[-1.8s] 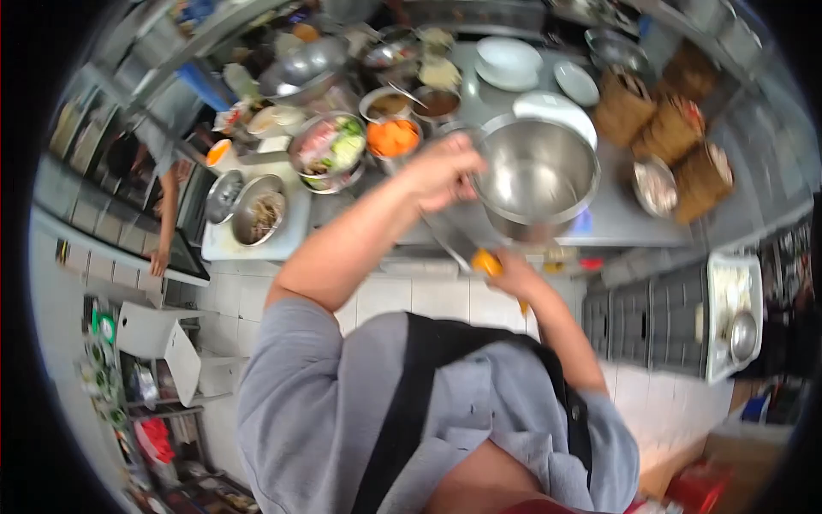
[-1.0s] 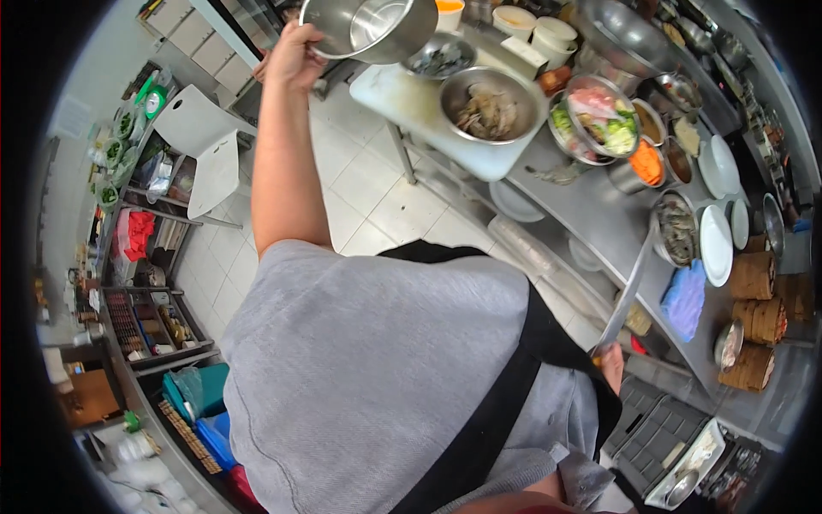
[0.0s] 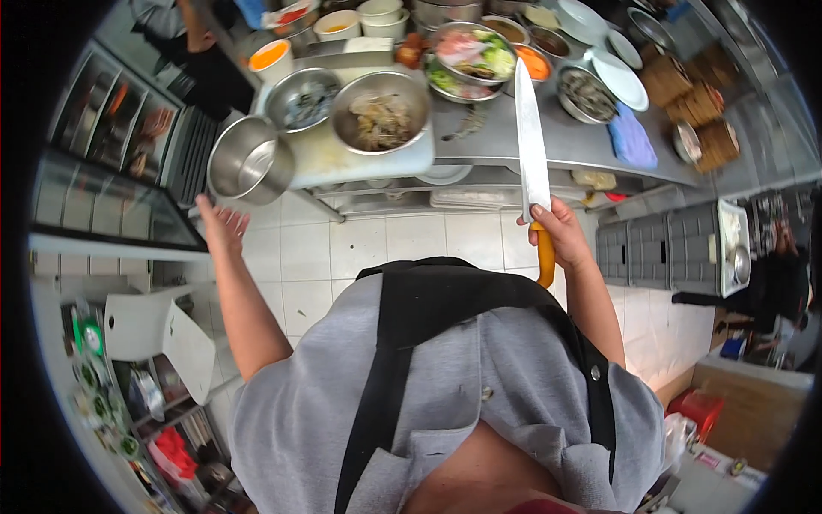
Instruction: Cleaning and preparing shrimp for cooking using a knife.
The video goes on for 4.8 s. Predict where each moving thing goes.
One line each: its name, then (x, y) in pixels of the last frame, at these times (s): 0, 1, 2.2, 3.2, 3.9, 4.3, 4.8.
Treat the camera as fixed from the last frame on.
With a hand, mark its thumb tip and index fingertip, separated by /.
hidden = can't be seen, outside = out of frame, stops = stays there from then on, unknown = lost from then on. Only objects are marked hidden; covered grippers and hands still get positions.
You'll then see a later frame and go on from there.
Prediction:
orange-handled knife: (536, 177) (550, 211) (546, 202) hidden (608, 209) (613, 222) (574, 212)
raw grey shrimp: (467, 125) (501, 122) (500, 116) (382, 74) hidden hidden hidden
raw grey shrimp: hidden hidden hidden hidden hidden (604, 91) (520, 137)
left hand: (201, 196)/(218, 208) (496, 138)/(486, 131) (495, 134)/(487, 120) (383, 84)/(372, 83) (572, 105)/(577, 93) (598, 87)/(608, 83) (520, 135)/(532, 133)
right hand: (533, 208)/(529, 203) (554, 236)/(551, 214) (552, 230)/(546, 207) unknown

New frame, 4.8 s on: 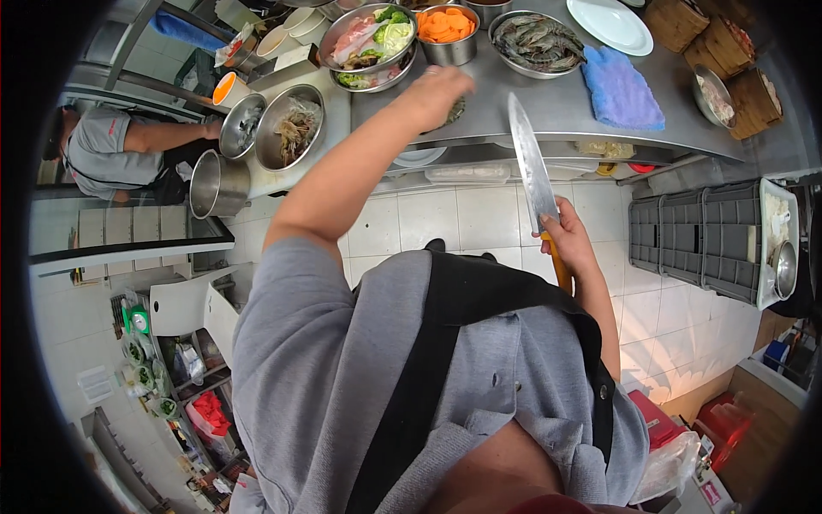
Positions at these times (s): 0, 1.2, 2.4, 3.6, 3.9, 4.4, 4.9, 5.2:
orange-handled knife: (538, 190) (515, 185) (490, 192) (462, 192) (457, 194) (458, 196) (474, 213) (492, 193)
raw grey shrimp: (453, 111) (468, 95) (460, 94) (458, 100) (456, 95) (453, 90) (410, 116) (375, 126)
left hand: (454, 108)/(469, 103) (452, 117)/(452, 105) (457, 110)/(447, 102) (452, 112)/(446, 103) (451, 113)/(443, 105) (463, 115)/(442, 99) (407, 125)/(409, 111) (371, 137)/(375, 114)
right hand: (543, 216)/(541, 202) (529, 214)/(527, 178) (495, 215)/(501, 179) (457, 210)/(473, 176) (448, 216)/(467, 181) (454, 222)/(470, 187) (476, 266)/(488, 226) (486, 251)/(504, 209)

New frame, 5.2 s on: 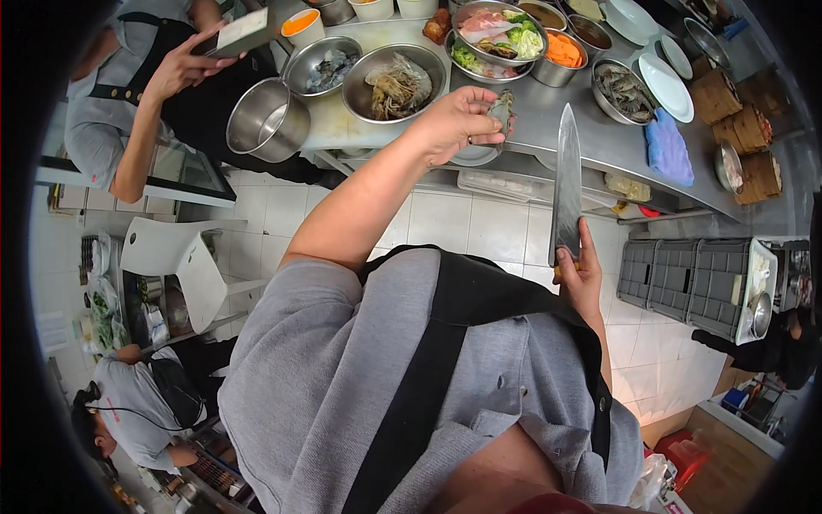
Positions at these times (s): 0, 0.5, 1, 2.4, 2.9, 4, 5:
orange-handled knife: (566, 206) (585, 150) (557, 115) (566, 111) stops
raw grey shrimp: (501, 113) (470, 146) (464, 123) (407, 64) hidden hidden hidden
left hand: (500, 122)/(498, 102) (466, 132)/(466, 133) (455, 109)/(463, 109) (396, 62)/(400, 55) outside unknown
right hand: (558, 255)/(578, 221) (604, 170)/(593, 146) (570, 127)/(561, 109) (438, 54)/(441, 51) (538, 47)/(535, 46) (569, 88)/(566, 83) (561, 120)/(561, 98)

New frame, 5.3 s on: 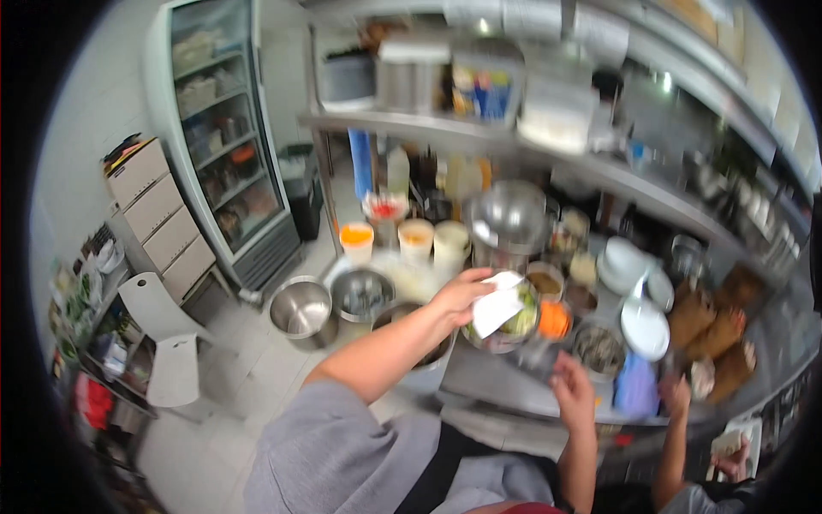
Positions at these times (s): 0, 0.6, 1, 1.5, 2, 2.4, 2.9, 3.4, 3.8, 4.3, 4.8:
orange-handled knife: (545, 378) (545, 378) (545, 378) (542, 374) (554, 425) (544, 463) (561, 449) (543, 444) stops
raw grey shrimp: hidden hidden hidden hidden hidden hidden (557, 362) (525, 355) (525, 360) stops
white paper napkin: (498, 303) (434, 272) (424, 275) (417, 272) stops
left hand: (494, 285)/(493, 271) (431, 254)/(430, 254) (419, 264)/(422, 260) (440, 250)/(438, 251) (535, 364)/(536, 362) (579, 351)/(583, 347) (531, 356)/(530, 353) (514, 372)/(511, 358) (508, 375)/(513, 361) stops
right hand: (554, 379)/(561, 359) (546, 371)/(543, 369) (553, 388)/(556, 382) (561, 395)/(574, 377) (555, 440)/(561, 434) (539, 494)/(542, 494) (552, 474)/(546, 479) (542, 467)/(547, 449) (539, 461)/(545, 441) (544, 461)/(547, 440) (547, 460)/(550, 440)

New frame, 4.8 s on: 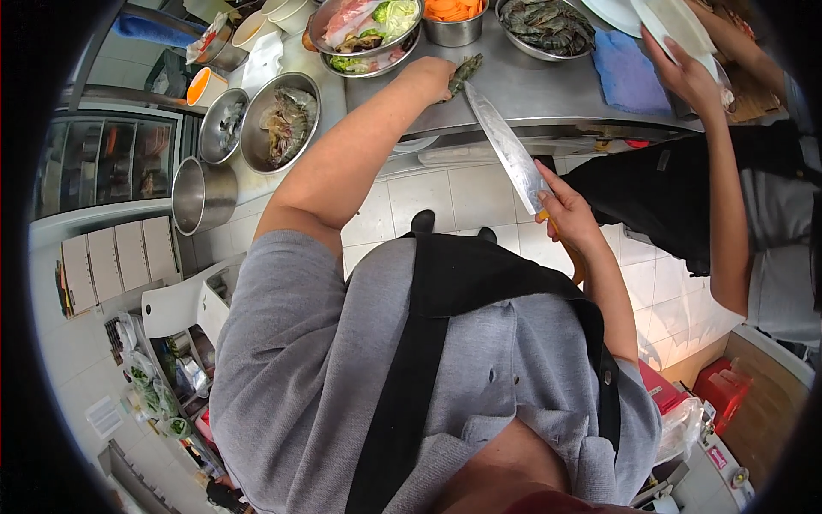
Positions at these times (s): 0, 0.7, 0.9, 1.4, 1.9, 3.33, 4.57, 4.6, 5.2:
orange-handled knife: (519, 171) (531, 170) (532, 165) (542, 165) (538, 168) (541, 172) (504, 179) stops
right hand: (541, 196)/(536, 166) (550, 190)/(543, 157) (548, 183)/(542, 149) (559, 180)/(551, 148) (554, 184)/(548, 152) (553, 186)/(547, 153) (512, 201)/(516, 166) stops

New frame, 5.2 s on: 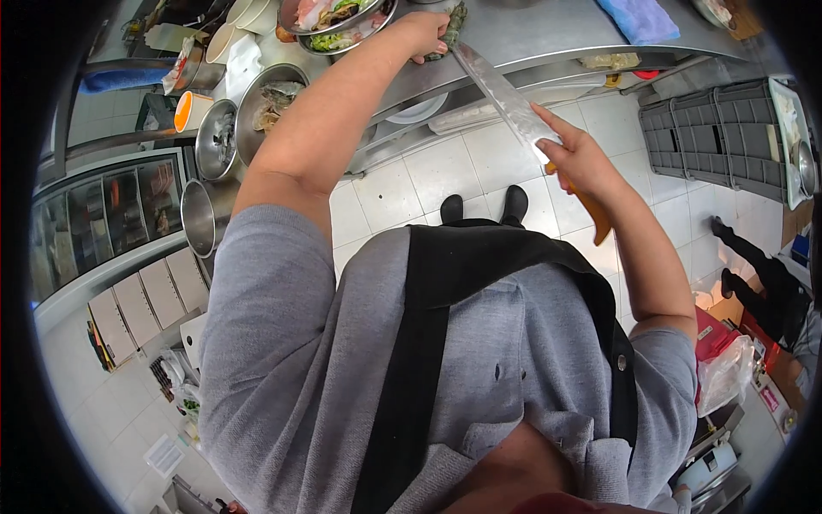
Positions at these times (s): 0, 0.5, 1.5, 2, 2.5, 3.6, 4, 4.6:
orange-handled knife: (529, 128) (508, 138) (488, 140) (500, 148) (482, 140) (484, 134) (498, 135) (531, 134)
raw grey shrimp: (453, 30) (447, 29) (441, 28) (442, 34) (434, 34) (427, 36) (431, 44) (425, 44)
left hand: (446, 48)/(434, 36) (444, 44)/(429, 35) (441, 39)/(427, 36) (433, 53)/(422, 46) (432, 52)/(422, 49) (428, 50)/(415, 49) (447, 48)/(421, 48) (413, 44)/(410, 32)
right hand: (541, 145)/(533, 109) (513, 155)/(515, 116) (496, 158)/(497, 123) (510, 168)/(508, 129) (489, 162)/(492, 126) (490, 155)/(490, 119) (517, 164)/(513, 123) (560, 181)/(562, 141)

